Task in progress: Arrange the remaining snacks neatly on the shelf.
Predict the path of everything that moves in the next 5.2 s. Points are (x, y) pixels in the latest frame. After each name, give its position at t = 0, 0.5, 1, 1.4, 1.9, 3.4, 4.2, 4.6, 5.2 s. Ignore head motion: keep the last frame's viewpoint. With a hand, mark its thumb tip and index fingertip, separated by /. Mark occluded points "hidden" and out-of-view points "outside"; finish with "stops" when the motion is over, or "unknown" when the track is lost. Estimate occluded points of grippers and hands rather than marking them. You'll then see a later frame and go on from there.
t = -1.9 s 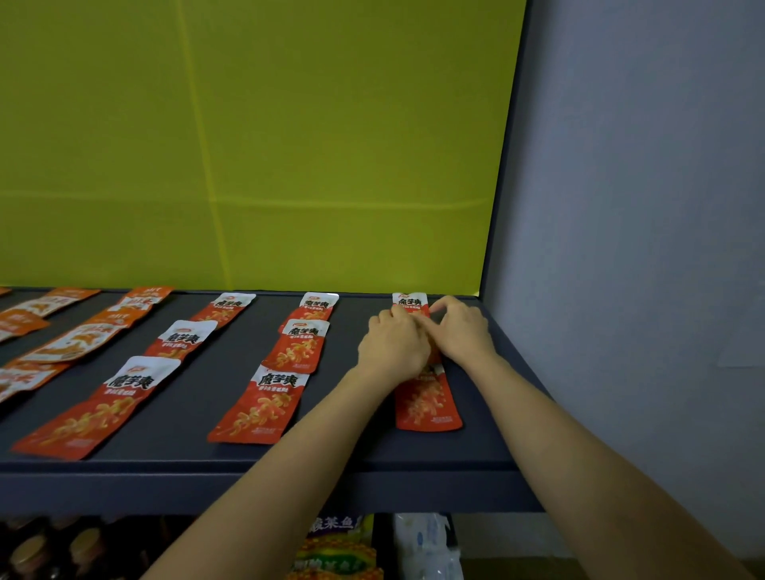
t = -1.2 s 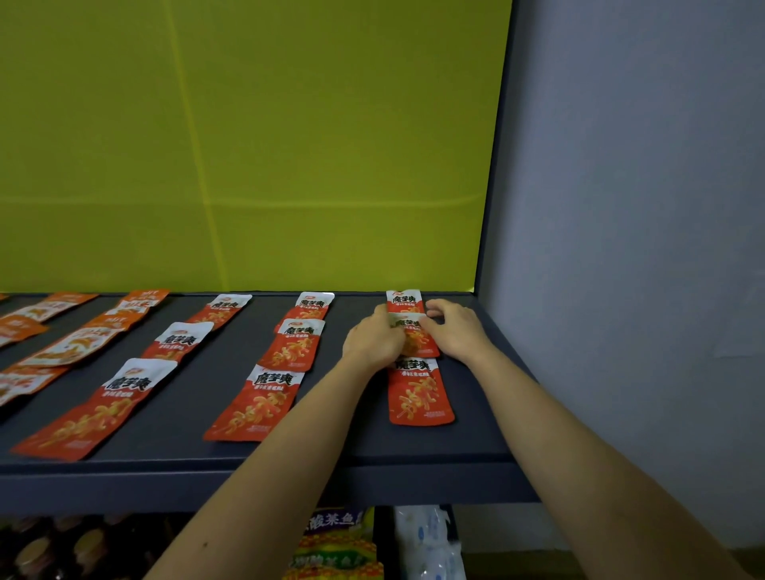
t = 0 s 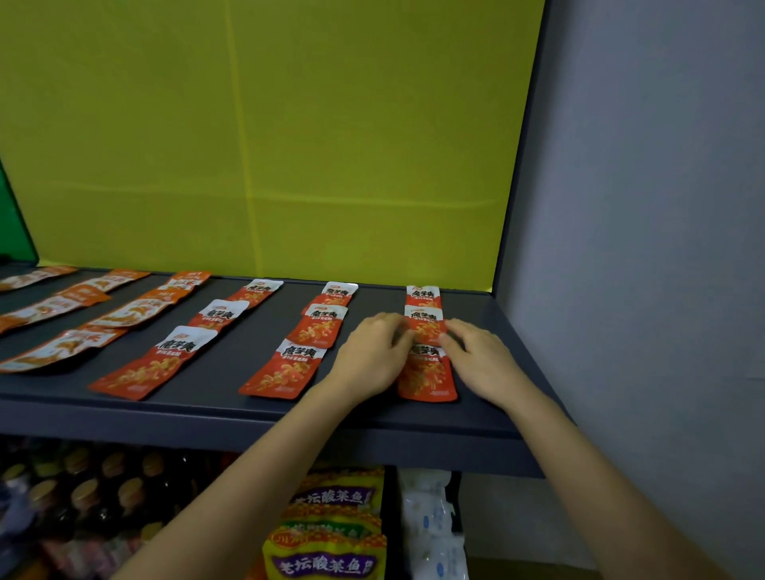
red konjac snack packet: (216, 316) (216, 316) (216, 316) (216, 316) (216, 316) (216, 316) (224, 316) (238, 317) (217, 314)
left hand: (410, 325)/(407, 323) (298, 315)/(285, 299) (304, 314)/(305, 309) (296, 309)/(304, 312) (283, 338)/(286, 336) (178, 327)/(195, 326) (212, 303)/(213, 310) (218, 305)/(223, 300) (182, 277)/(195, 275)
right hand: (437, 331)/(435, 322) (325, 318)/(336, 314) (325, 316)/(341, 306) (320, 317)/(338, 302) (313, 348)/(330, 342) (193, 329)/(211, 313) (223, 308)/(212, 311) (229, 305)/(252, 292) (226, 290)/(242, 276)

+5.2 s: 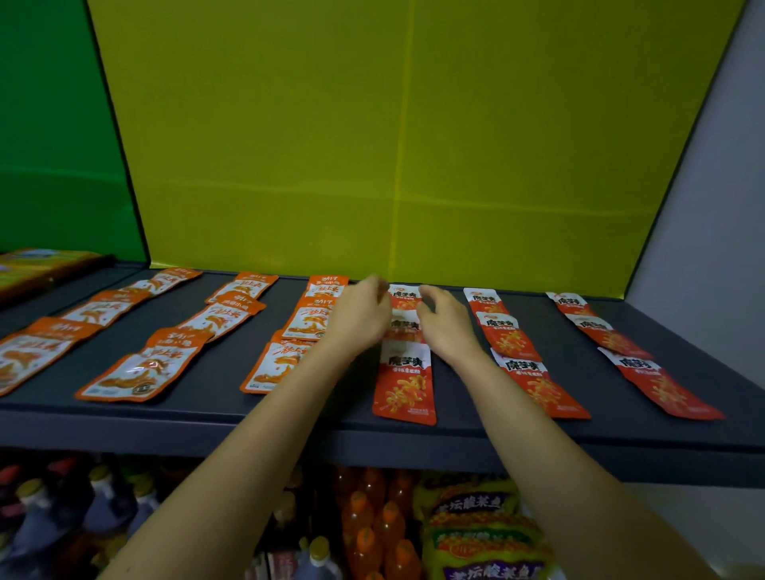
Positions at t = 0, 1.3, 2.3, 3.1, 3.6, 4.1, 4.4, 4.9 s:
orange and white snack packet: (146, 366) (146, 366) (146, 366) (160, 373) (146, 370) stops
left hand: (382, 288)/(380, 284) (290, 320)/(280, 321) (293, 289)/(293, 290) (167, 331)/(175, 317) (172, 332)/(177, 322) (179, 316)/(177, 315) (190, 306)/(193, 308) (171, 290)/(177, 285)
right hand: (421, 301)/(420, 285) (312, 318)/(325, 320) (337, 297)/(345, 288) (194, 331)/(226, 323) (188, 328)/(214, 314) (196, 315)/(235, 305) (214, 306)/(252, 288) (221, 296)/(249, 282)

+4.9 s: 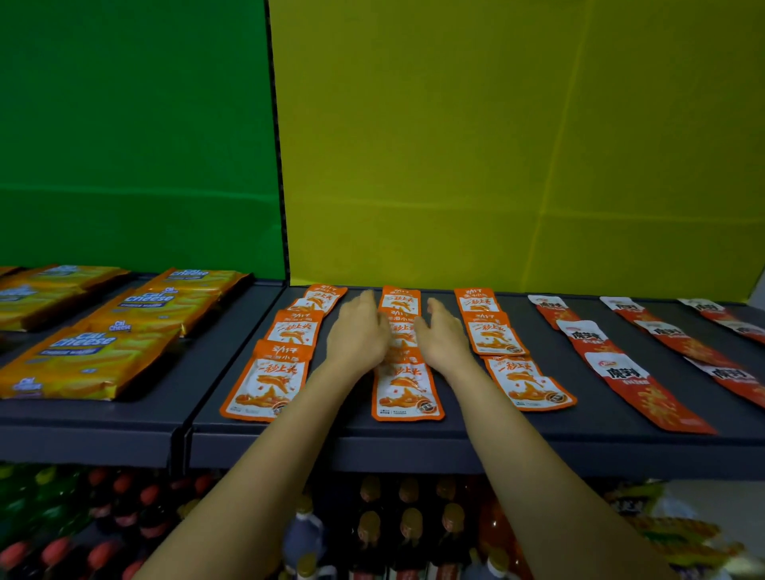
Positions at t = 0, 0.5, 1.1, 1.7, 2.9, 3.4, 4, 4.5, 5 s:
orange and white snack packet: (269, 383) (279, 384) (293, 382) (292, 389) (290, 383) (282, 383) stops
yellow Cal Cheese wafer pack: (86, 361) (86, 361) (86, 361) (86, 361) (86, 361) (86, 361) (99, 363) (115, 361) (113, 358)
left hand: (380, 309)/(370, 304) (261, 350)/(261, 347) (260, 350)/(263, 349) (283, 313)/(279, 297) (255, 345)/(263, 338) (251, 342)/(258, 354) (60, 329)/(67, 314) (67, 335)/(91, 320) (66, 330)/(87, 308)
right hand: (418, 313)/(429, 298) (301, 341)/(313, 338) (293, 346)/(312, 326) (314, 313)/(328, 304) (288, 357)/(313, 337) (290, 352)/(315, 335) (138, 331)/(164, 307) (120, 337)/(166, 315) (128, 334)/(166, 315)

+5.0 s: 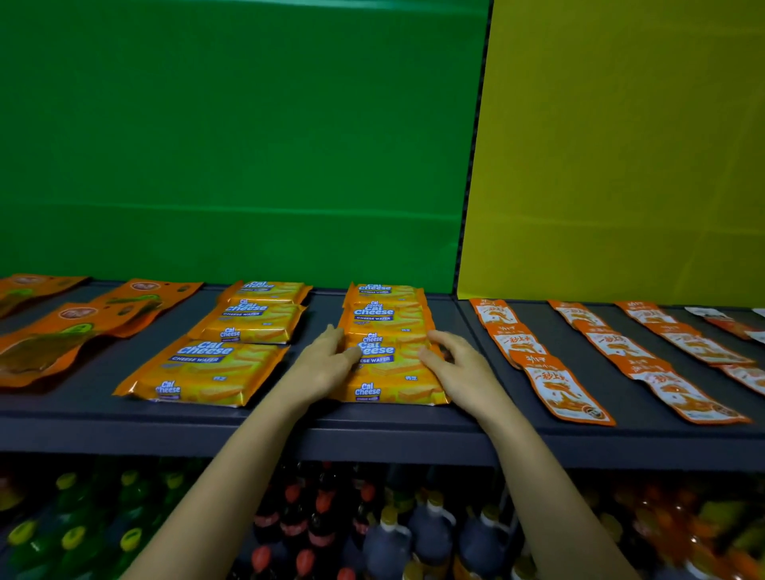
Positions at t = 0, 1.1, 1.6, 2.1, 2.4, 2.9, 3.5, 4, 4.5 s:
yellow Cal Cheese wafer pack: (388, 367) (414, 368) (414, 368) (414, 368) (414, 368) (414, 368) (414, 368) (414, 368) hidden
yellow Cal Cheese wafer pack: (206, 370) (224, 365) (211, 364) (206, 359) (171, 359) stops
orange spicy strip snack bag: (57, 340) (57, 340) (57, 340) (57, 340) (57, 340) (76, 353) (61, 353) (29, 349) (29, 349)
left hand: (361, 341)/(351, 321) (173, 338)/(186, 330) (177, 333)/(191, 315) (169, 325)/(178, 305) (69, 296)/(99, 291) (6, 328)/(27, 314) (30, 335)/(45, 326) outside outside
right hand: (418, 344)/(423, 327) (241, 352)/(281, 319) (238, 346)/(261, 326) (238, 341)/(268, 317) (173, 313)/(198, 286) (58, 329)/(99, 326) (81, 333)/(125, 311) (54, 310)/(96, 291) outside

